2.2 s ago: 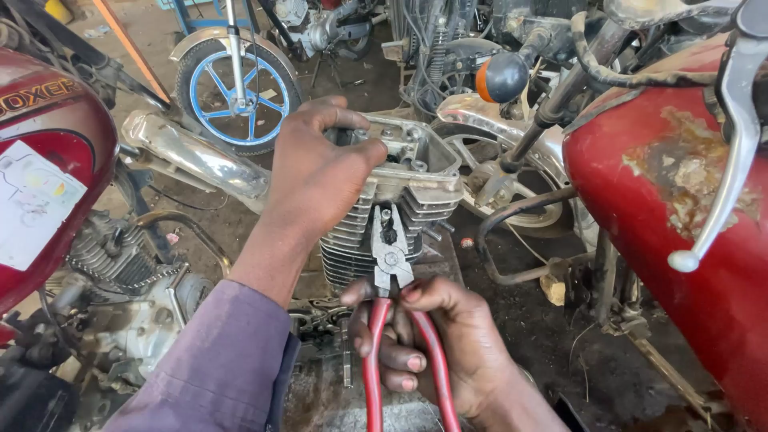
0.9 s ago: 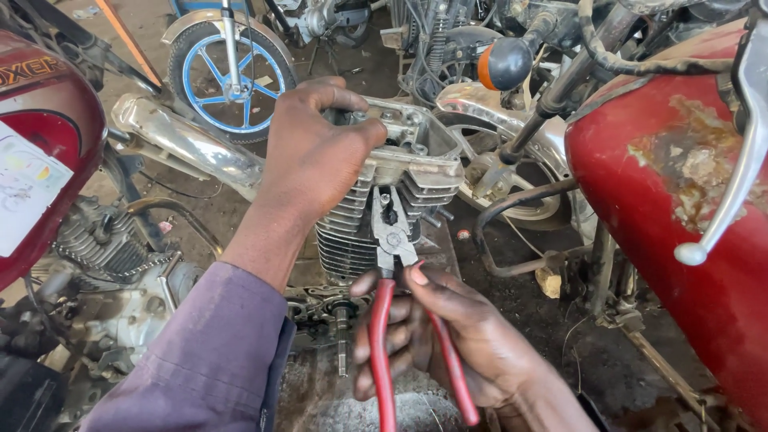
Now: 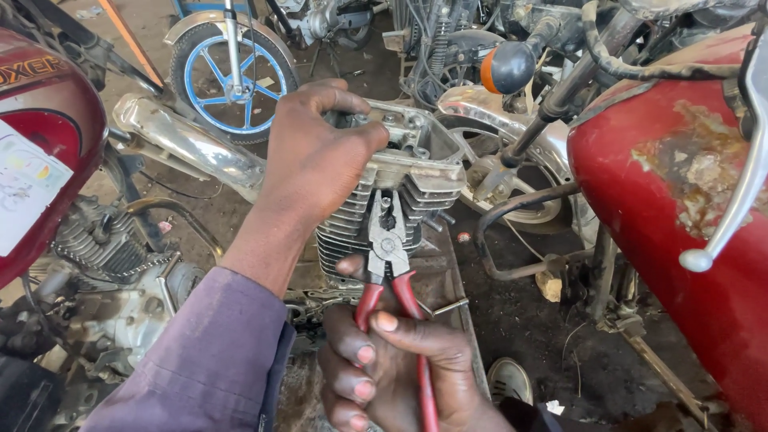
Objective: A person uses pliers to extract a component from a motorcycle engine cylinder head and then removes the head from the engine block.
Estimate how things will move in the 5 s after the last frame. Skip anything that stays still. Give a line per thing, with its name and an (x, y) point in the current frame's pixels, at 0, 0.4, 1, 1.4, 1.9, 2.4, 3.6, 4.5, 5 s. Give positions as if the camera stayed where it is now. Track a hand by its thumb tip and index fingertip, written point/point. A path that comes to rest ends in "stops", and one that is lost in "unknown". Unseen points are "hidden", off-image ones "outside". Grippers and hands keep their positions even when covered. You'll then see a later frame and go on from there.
red-handled combination pliers: (389, 275) (405, 272) (389, 284) (402, 277) (389, 283) (407, 282) stops
right hand: (377, 324)/(348, 273) (420, 320)/(377, 308) (373, 315)/(351, 313) (407, 287)/(374, 312) (393, 282)/(339, 309) (412, 294)/(378, 319) (410, 293)/(376, 313) (401, 292)/(368, 314) (420, 261)/(357, 308)

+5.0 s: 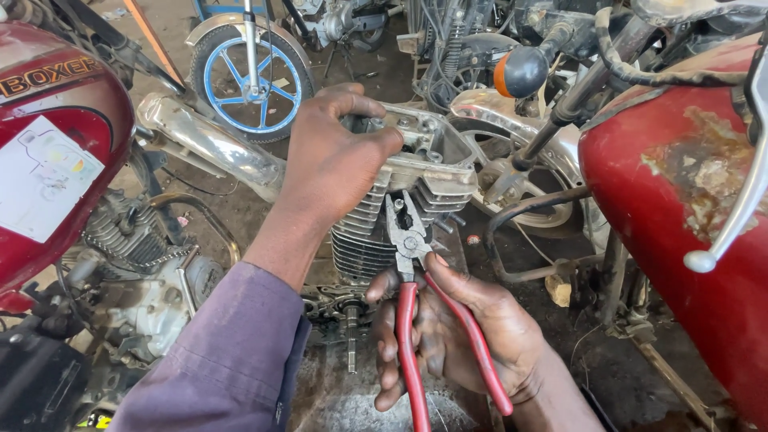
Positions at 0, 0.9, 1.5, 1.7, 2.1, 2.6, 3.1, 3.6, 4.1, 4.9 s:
red-handled combination pliers: (416, 272) (417, 272) (410, 273) (414, 270) (403, 274) (408, 273) (409, 274) (393, 276) (404, 272) (414, 273)
right hand: (431, 257)/(371, 300) (415, 291)/(393, 307) (408, 282)/(378, 300) (415, 284)/(393, 303) (394, 285)/(369, 296) (407, 279)/(378, 299) (406, 279)/(377, 299) (390, 278)/(359, 295) (401, 272)/(379, 298) (418, 310)/(395, 315)

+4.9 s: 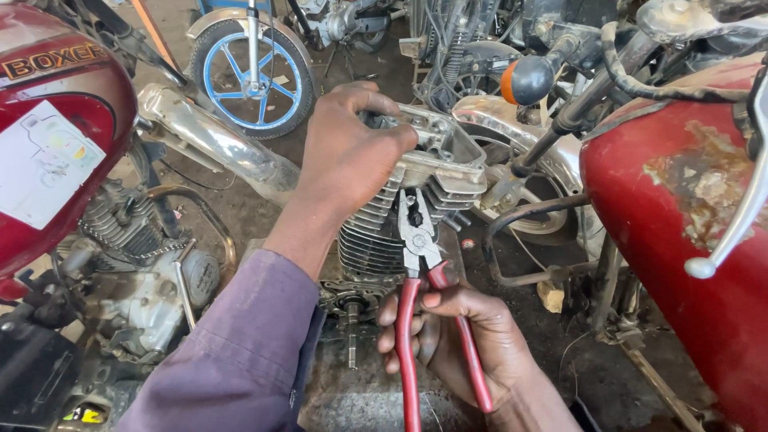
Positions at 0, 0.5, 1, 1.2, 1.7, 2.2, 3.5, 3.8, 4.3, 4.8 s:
red-handled combination pliers: (424, 269) (434, 265) (428, 265) (426, 265) (435, 264) (442, 273) (440, 270) (405, 275) (436, 268) (429, 269)
right hand: (427, 304)/(404, 310) (457, 317)/(413, 284) (426, 319)/(413, 262) (426, 315)/(426, 291) (438, 296)/(409, 304) (448, 289)/(398, 311) (453, 261)/(424, 307) (384, 280)/(374, 308) (435, 265)/(414, 306) (435, 262)/(403, 310)

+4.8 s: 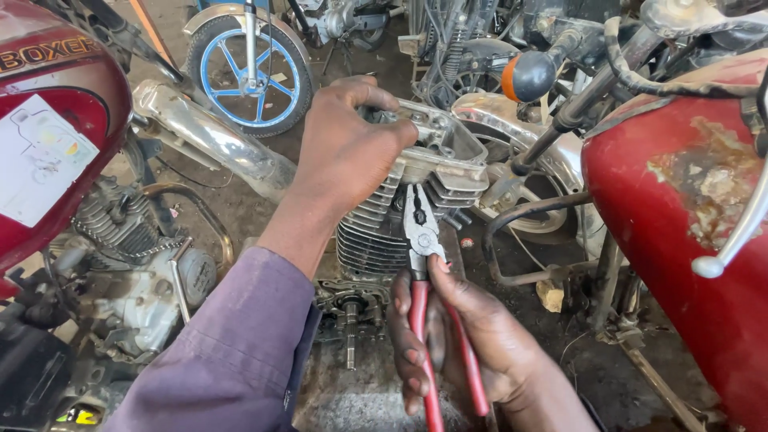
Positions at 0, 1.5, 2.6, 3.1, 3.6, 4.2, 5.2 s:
red-handled combination pliers: (428, 269) (406, 275) (417, 276) (431, 281) (428, 280) (399, 281) (419, 279)
right hand: (435, 261)/(401, 311) (392, 275)/(376, 309) (396, 288)/(391, 315) (427, 280)/(371, 311) (429, 276)/(406, 316) (391, 274)/(370, 305) (415, 275)/(388, 305)

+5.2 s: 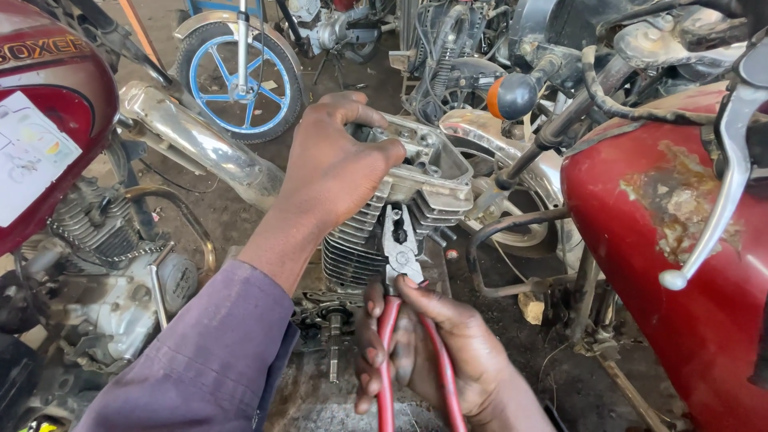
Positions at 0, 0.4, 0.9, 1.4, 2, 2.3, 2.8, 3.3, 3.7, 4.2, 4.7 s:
red-handled combination pliers: (404, 287) (403, 285) (389, 284) (408, 283) (382, 286) (412, 281) (390, 284) (391, 286) (392, 284) (409, 284) (393, 286)
right hand: (400, 282)/(373, 311) (396, 280)/(381, 313) (376, 280)/(361, 306) (409, 271)/(389, 313) (360, 280)/(355, 311) (425, 261)/(387, 307) (376, 277)/(366, 310) (383, 275)/(367, 311) (379, 282)/(366, 310) (401, 273)/(389, 311) (374, 284)/(368, 310)

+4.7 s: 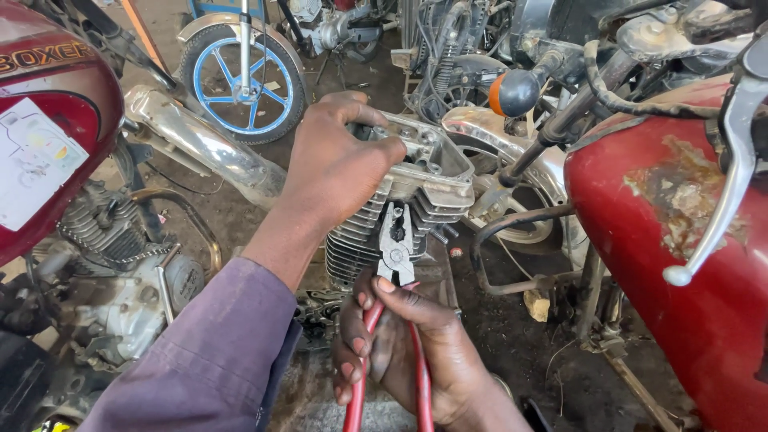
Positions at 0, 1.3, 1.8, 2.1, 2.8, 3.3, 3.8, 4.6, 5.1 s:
right hand: (376, 281)/(370, 307) (380, 273)/(362, 308) (381, 270)/(362, 305) (369, 272)/(354, 302) (372, 273)/(362, 305) (390, 276)/(378, 301) (392, 286)/(381, 309) (371, 278)/(366, 308) (402, 261)/(382, 314)

